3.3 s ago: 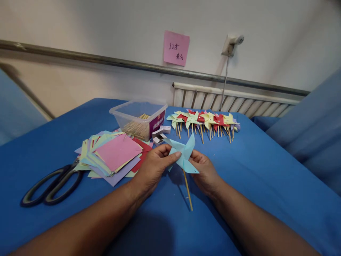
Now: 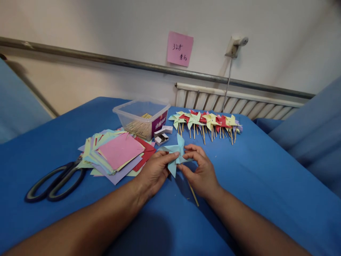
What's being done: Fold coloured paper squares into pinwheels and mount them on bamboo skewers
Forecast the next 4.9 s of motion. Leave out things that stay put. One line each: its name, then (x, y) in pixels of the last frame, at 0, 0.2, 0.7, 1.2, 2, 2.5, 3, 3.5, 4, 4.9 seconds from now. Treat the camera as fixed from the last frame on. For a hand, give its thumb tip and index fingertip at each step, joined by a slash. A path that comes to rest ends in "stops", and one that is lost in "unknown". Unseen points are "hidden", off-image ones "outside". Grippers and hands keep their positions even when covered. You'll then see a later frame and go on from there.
right hand: (181, 166)/(182, 160) (181, 164)/(182, 160) (182, 162)/(185, 156) (182, 164)/(186, 149) (183, 163)/(189, 155) (182, 164)/(187, 155) (182, 166)/(184, 157) (182, 169)/(181, 156) (183, 164)/(186, 158) (186, 162)/(188, 159)

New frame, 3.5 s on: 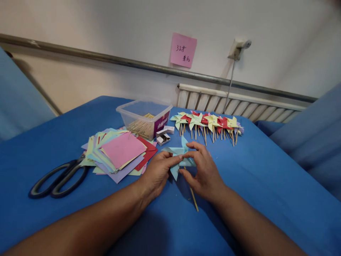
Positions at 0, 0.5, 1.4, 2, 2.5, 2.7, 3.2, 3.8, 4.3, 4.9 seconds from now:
light blue paper pinwheel on a bamboo skewer: (182, 159) (182, 158) (183, 158) (183, 159) (179, 155) (179, 155) (183, 157) (186, 164) (188, 161) (186, 161)
left hand: (185, 155)/(184, 155) (185, 155)/(185, 156) (185, 155)/(186, 152) (186, 157)/(188, 156) (180, 150)/(181, 151) (180, 150)/(182, 152) (185, 154)/(187, 155) (188, 158)/(187, 159) (186, 156)/(185, 159) (179, 147)/(184, 155)
right hand: (183, 169)/(184, 156) (185, 164)/(188, 158) (188, 162)/(190, 160) (189, 162)/(190, 158) (186, 158)/(188, 154) (179, 166)/(181, 161) (185, 162)/(185, 158) (187, 159)/(188, 159) (190, 155)/(191, 156) (186, 159)/(190, 157)

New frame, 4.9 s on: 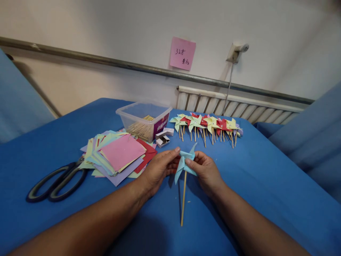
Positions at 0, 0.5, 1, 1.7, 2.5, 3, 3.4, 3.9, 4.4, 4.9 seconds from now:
light blue paper pinwheel on a bamboo skewer: (185, 164) (181, 168) (181, 169) (180, 173) (184, 169) (184, 169) (184, 167) (187, 161) stops
left hand: (179, 149)/(183, 157) (180, 152)/(180, 157) (182, 154)/(179, 157) (183, 160)/(181, 157) (185, 158)/(185, 157) (185, 159)/(185, 159) (180, 149)/(182, 152) (182, 152)/(181, 149) (190, 164)/(185, 159) (190, 165)/(182, 162)
right hand: (186, 161)/(189, 159) (180, 166)/(186, 163) (179, 168)/(186, 162) (179, 172)/(186, 162) (185, 165)/(189, 156) (185, 166)/(189, 157) (186, 164)/(189, 156) (188, 158)/(192, 152) stops

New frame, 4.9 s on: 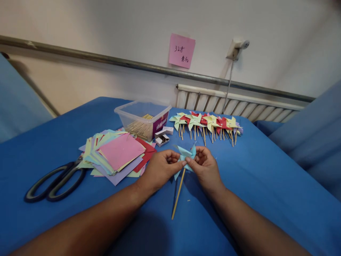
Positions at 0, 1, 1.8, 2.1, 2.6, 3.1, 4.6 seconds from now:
light blue paper pinwheel on a bamboo skewer: (185, 161) (185, 160) (187, 158) (185, 154) (186, 153) (190, 154) (181, 160)
left hand: (189, 164)/(182, 161) (186, 158)/(182, 168) (191, 174)/(186, 176) (191, 169)/(184, 171) (191, 169)/(186, 171) (193, 171)/(189, 174) (182, 168)/(183, 162)
right hand: (187, 158)/(193, 152) (187, 157)/(193, 151) (194, 151)/(195, 149) (202, 146)/(195, 147) (193, 152)/(192, 156) (192, 152)/(191, 153) (191, 154)/(191, 148)

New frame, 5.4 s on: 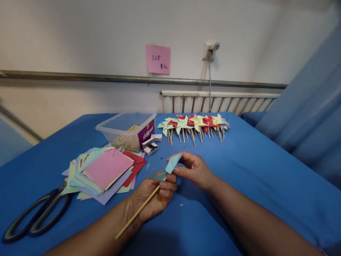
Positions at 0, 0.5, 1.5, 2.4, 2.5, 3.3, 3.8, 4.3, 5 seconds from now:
light blue paper pinwheel on a bamboo skewer: (168, 171) (173, 176) (165, 164) (168, 167) (168, 167) (169, 167) (170, 168) (169, 167) (169, 170)
left hand: (171, 177)/(171, 172) (174, 178)/(174, 175) (169, 161)/(164, 155) (170, 163)/(168, 164) (171, 164)/(168, 164) (169, 163)/(170, 163) (170, 166)/(173, 163) (170, 166)/(172, 162) (172, 169)/(171, 166)
right hand: (174, 171)/(170, 161) (177, 176)/(176, 171) (175, 165)/(173, 161) (170, 166)/(173, 168) (171, 166)/(174, 169) (175, 160)/(179, 166) (171, 169)/(177, 169) (174, 169)/(176, 154) (177, 171)/(178, 169)

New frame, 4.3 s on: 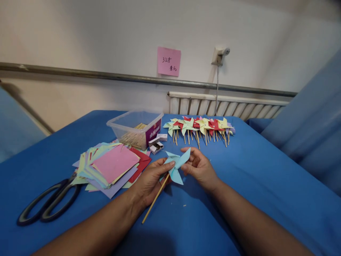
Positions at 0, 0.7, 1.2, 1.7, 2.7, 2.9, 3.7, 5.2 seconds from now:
light blue paper pinwheel on a bamboo skewer: (175, 166) (175, 168) (174, 164) (175, 164) (167, 159) (166, 158) (163, 155) (178, 127)
left hand: (176, 164)/(178, 161) (178, 167)/(177, 165) (175, 161)/(175, 159) (174, 161)/(172, 160) (169, 157)/(163, 156) unknown
right hand: (180, 168)/(182, 154) (183, 169)/(184, 168) (180, 166)/(181, 156) (180, 161)/(183, 167) (158, 205)/(157, 187) (158, 204)/(157, 189) (160, 188)/(166, 187) (178, 147)/(178, 150)

